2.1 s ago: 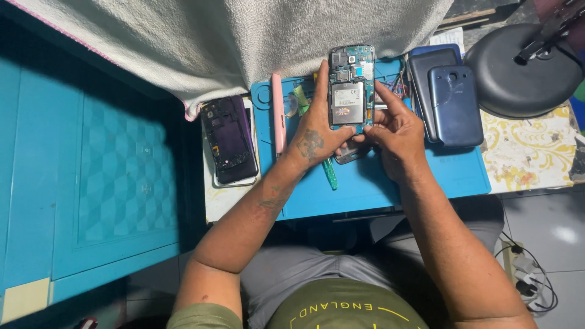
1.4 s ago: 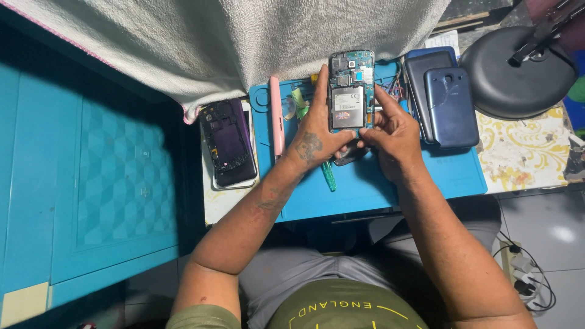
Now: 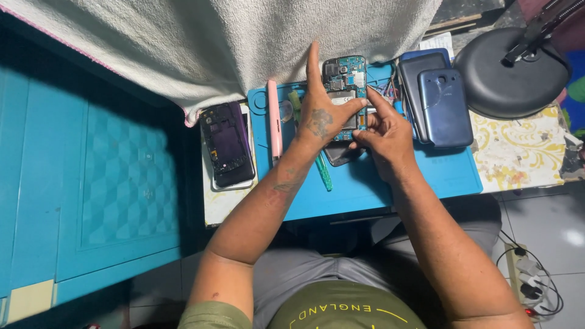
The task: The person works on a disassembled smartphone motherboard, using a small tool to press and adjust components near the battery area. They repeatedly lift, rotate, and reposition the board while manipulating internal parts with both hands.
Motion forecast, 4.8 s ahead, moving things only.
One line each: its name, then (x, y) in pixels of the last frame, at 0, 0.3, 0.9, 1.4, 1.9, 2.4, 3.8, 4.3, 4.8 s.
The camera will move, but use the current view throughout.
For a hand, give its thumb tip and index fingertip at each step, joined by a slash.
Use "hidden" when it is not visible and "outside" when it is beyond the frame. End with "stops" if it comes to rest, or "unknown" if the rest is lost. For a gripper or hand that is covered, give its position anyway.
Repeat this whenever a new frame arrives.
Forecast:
left hand: (365, 100)/(314, 42) (363, 101)/(313, 44) (363, 102)/(312, 43) (365, 102)/(317, 44) (365, 103)/(345, 54) (364, 104)/(346, 54) (357, 104)/(317, 48) (358, 101)/(318, 49) (339, 73)/(330, 48)

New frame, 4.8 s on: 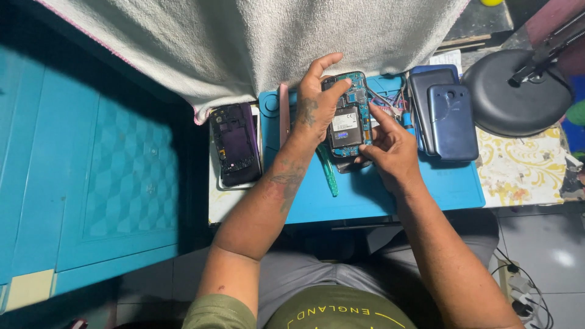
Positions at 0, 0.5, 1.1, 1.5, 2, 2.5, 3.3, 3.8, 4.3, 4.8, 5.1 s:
opened smartphone with exposed blue motherboard and battery: (347, 114) (346, 114) (347, 114) (347, 115) (346, 115) (354, 111) (329, 123) (331, 125) (334, 125) stops
left hand: (350, 81)/(342, 57) (350, 82)/(342, 55) (344, 81)/(341, 63) (344, 83)/(341, 64) (341, 84)/(338, 64) (329, 92)/(315, 72) (321, 121)/(296, 79) (325, 123)/(302, 85) (331, 127)/(307, 93) (330, 126)/(305, 87) (329, 127)/(305, 92)
right hand: (358, 147)/(370, 105) (358, 148)/(370, 104) (361, 146)/(370, 104) (361, 146)/(370, 104) (360, 145)/(369, 104) (367, 145)/(376, 102) (371, 137)/(366, 107) (380, 132)/(377, 104) stops

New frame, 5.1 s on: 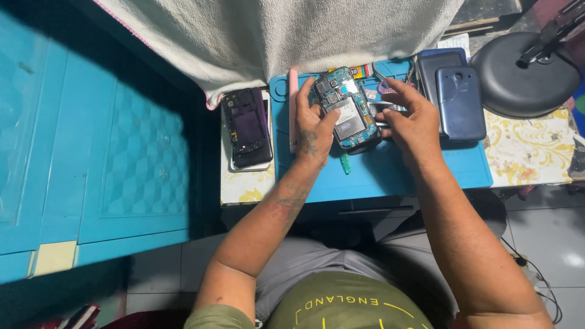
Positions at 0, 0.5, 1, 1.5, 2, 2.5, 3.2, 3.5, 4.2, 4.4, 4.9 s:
thin dark phone screen panel: (365, 148) (365, 145) (369, 107) (378, 105) (376, 105) (378, 106) (378, 108) (377, 107) (378, 108) hidden hidden
left hand: (340, 110)/(316, 75) (339, 111)/(311, 77) (336, 110)/(309, 76) (346, 111)/(320, 73) (349, 110)/(326, 71) (350, 112)/(328, 73) (349, 113)/(328, 75) (351, 113)/(328, 73) (357, 109)/(331, 73) (356, 110)/(328, 73) (348, 108)/(322, 74)
right hand: (387, 113)/(387, 80) (376, 117)/(376, 88) (378, 120)/(378, 85) (392, 114)/(394, 71) (383, 116)/(387, 68) (385, 116)/(387, 69) (384, 117)/(388, 72) (384, 117)/(391, 71) (379, 123)/(396, 77) (373, 124)/(391, 78) (373, 126)/(382, 91)

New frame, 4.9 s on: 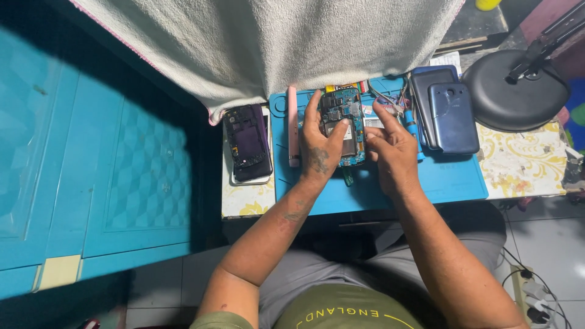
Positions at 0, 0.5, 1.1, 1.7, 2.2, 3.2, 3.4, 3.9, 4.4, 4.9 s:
opened smartphone with exposed blue motherboard and battery: (343, 126) (340, 127) (360, 116) (359, 112) (357, 116) (363, 115) (358, 116) (358, 122) (357, 127) (354, 129)
left hand: (344, 122)/(318, 90) (338, 123)/(309, 91) (354, 122)/(353, 104) (352, 121)/(348, 107) (346, 88)/(348, 96) (347, 90)/(347, 101) (342, 91)/(341, 101) (342, 90)/(347, 94) (349, 93)/(349, 92) (348, 96)/(347, 91)
right hand: (369, 139)/(376, 105) (361, 146)/(362, 118) (378, 135)/(380, 109) (374, 140)/(374, 104) (375, 144)/(375, 109) (367, 123)/(367, 95) (360, 113)/(357, 88) (363, 116)/(359, 90) (359, 122)/(359, 94) (357, 125)/(355, 96)

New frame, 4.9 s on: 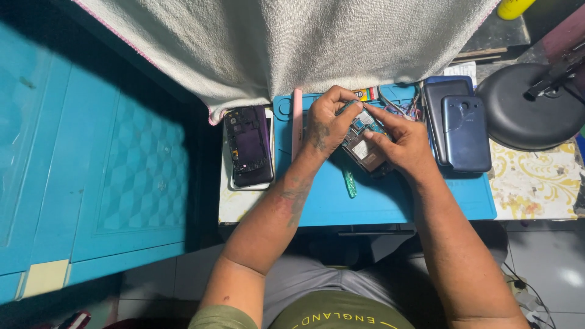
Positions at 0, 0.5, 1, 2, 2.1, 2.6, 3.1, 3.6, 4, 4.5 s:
left hand: (360, 104)/(358, 99) (359, 104)/(361, 94) (357, 106)/(358, 91) (356, 109)/(354, 80) (359, 110)/(355, 79) (356, 107)/(355, 82) (364, 108)/(363, 89) (356, 109)/(360, 95) stops

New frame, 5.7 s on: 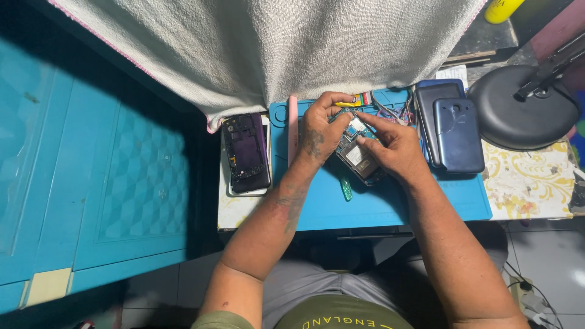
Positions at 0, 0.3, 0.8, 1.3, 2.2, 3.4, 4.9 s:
left hand: (349, 116)/(355, 96) (349, 113)/(354, 95) (348, 117)/(350, 92) (347, 116)/(347, 82) (349, 114)/(346, 80) (350, 114)/(346, 81) (345, 101)/(349, 108)
right hand: (360, 140)/(357, 113) (360, 139)/(358, 114) (361, 141)/(357, 114) (360, 142)/(358, 115) (359, 141)/(357, 115) (360, 142)/(357, 114) (358, 139)/(361, 94)

